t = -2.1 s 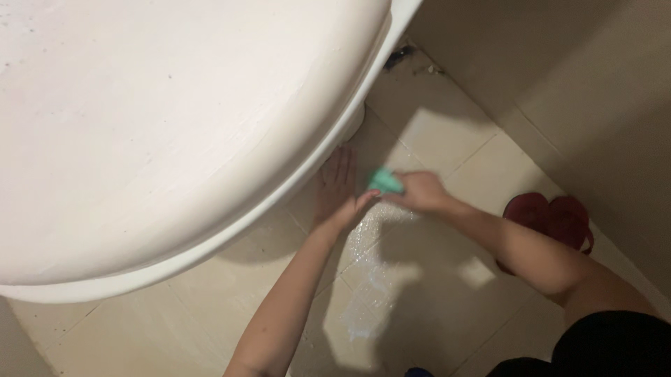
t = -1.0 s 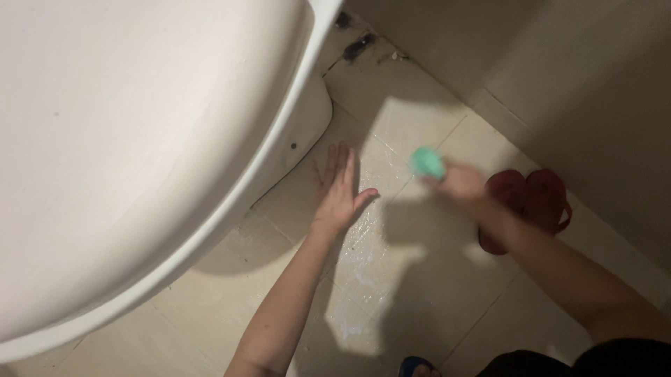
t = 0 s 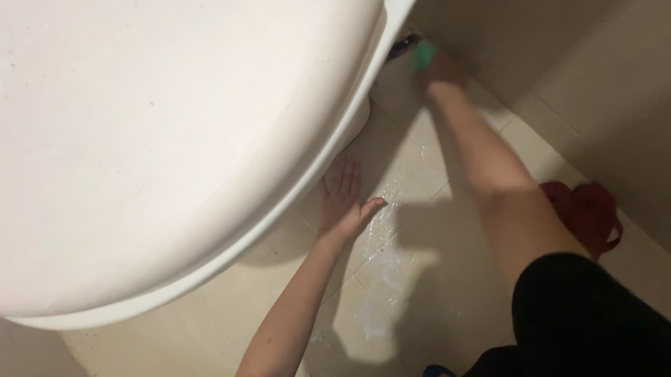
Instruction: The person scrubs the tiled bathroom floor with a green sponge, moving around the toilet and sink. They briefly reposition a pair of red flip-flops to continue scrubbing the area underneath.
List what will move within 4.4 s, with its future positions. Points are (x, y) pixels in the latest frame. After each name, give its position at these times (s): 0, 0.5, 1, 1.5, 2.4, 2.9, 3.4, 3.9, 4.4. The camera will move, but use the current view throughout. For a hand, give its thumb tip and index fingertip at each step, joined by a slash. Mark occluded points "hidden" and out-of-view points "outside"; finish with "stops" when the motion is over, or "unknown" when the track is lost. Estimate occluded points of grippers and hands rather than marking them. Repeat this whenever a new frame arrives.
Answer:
green scrub brush: (424, 55) (409, 132) (503, 129) (403, 118) (378, 129) (351, 155) (323, 175) (391, 58) (441, 66)
left hand: (387, 201)/(355, 161) (392, 204)/(363, 160) (402, 208)/(377, 163) (406, 206)/(380, 160) (370, 234)/(334, 191) (370, 234)/(335, 192) (377, 234)/(343, 192) (385, 229)/(351, 191) (385, 228)/(352, 189)
right hand: (408, 82)/(423, 75) (414, 136)/(428, 128) (488, 142)/(516, 150) (411, 138)/(421, 133) (378, 153)/(395, 149) (368, 164)/(373, 150) (346, 181)/(349, 161) (384, 71)/(396, 71) (439, 83)/(450, 80)

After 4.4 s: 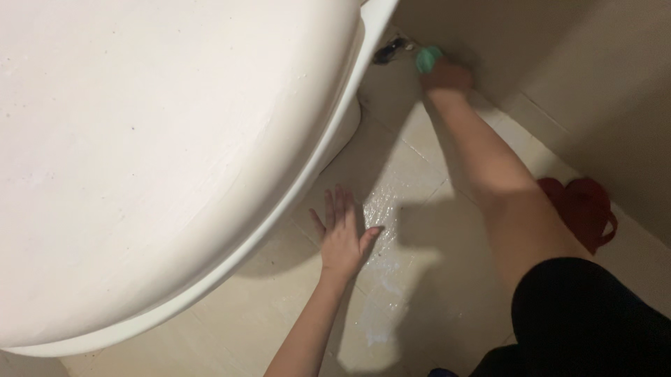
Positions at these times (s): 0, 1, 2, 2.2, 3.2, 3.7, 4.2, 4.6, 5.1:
green scrub brush: (428, 61) (353, 231) (267, 332) outside (323, 222) (307, 243) (318, 338) (299, 365) (356, 212)
left hand: (383, 229)/(347, 193) (328, 319)/(308, 268) outside/(169, 373) outside/(166, 374) outside/(188, 362) outside/(213, 332) outside/(260, 337) outside/(283, 318) (288, 376)/(262, 314)
right hand: (427, 78)/(439, 73) (357, 250)/(365, 234) (281, 347)/(286, 335) outside (309, 249)/(329, 241) (286, 284)/(304, 265) (328, 360)/(333, 333) (303, 361)/(317, 346) (345, 231)/(359, 230)

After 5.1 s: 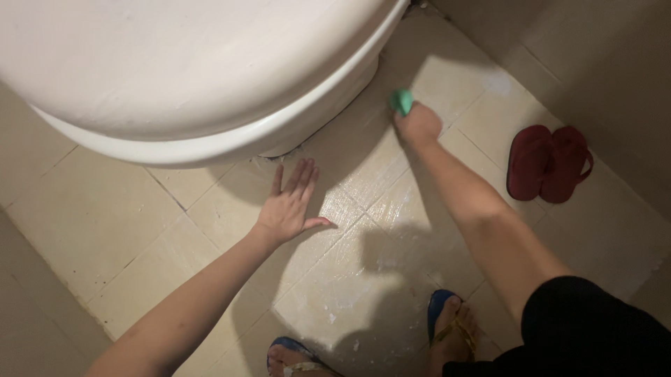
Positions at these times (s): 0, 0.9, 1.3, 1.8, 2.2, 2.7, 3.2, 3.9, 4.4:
green scrub brush: (403, 103) (331, 245) (445, 114) (388, 159) (346, 192) (418, 115) (376, 98) (389, 143) (399, 94)
left hand: (332, 225)/(313, 166) (361, 226)/(350, 160) (358, 229)/(346, 163) (349, 204)/(324, 143) (337, 227)/(328, 166) (369, 268)/(377, 203) (363, 252)/(363, 188) (363, 242)/(356, 179) (325, 266)/(312, 202)
right hand: (389, 120)/(400, 124) (340, 256)/(351, 241) (424, 133)/(446, 131) (341, 176)/(353, 171) (352, 199)/(361, 199) (403, 132)/(424, 129) (377, 124)/(393, 113) (383, 159)/(395, 154) (391, 108)/(399, 106)

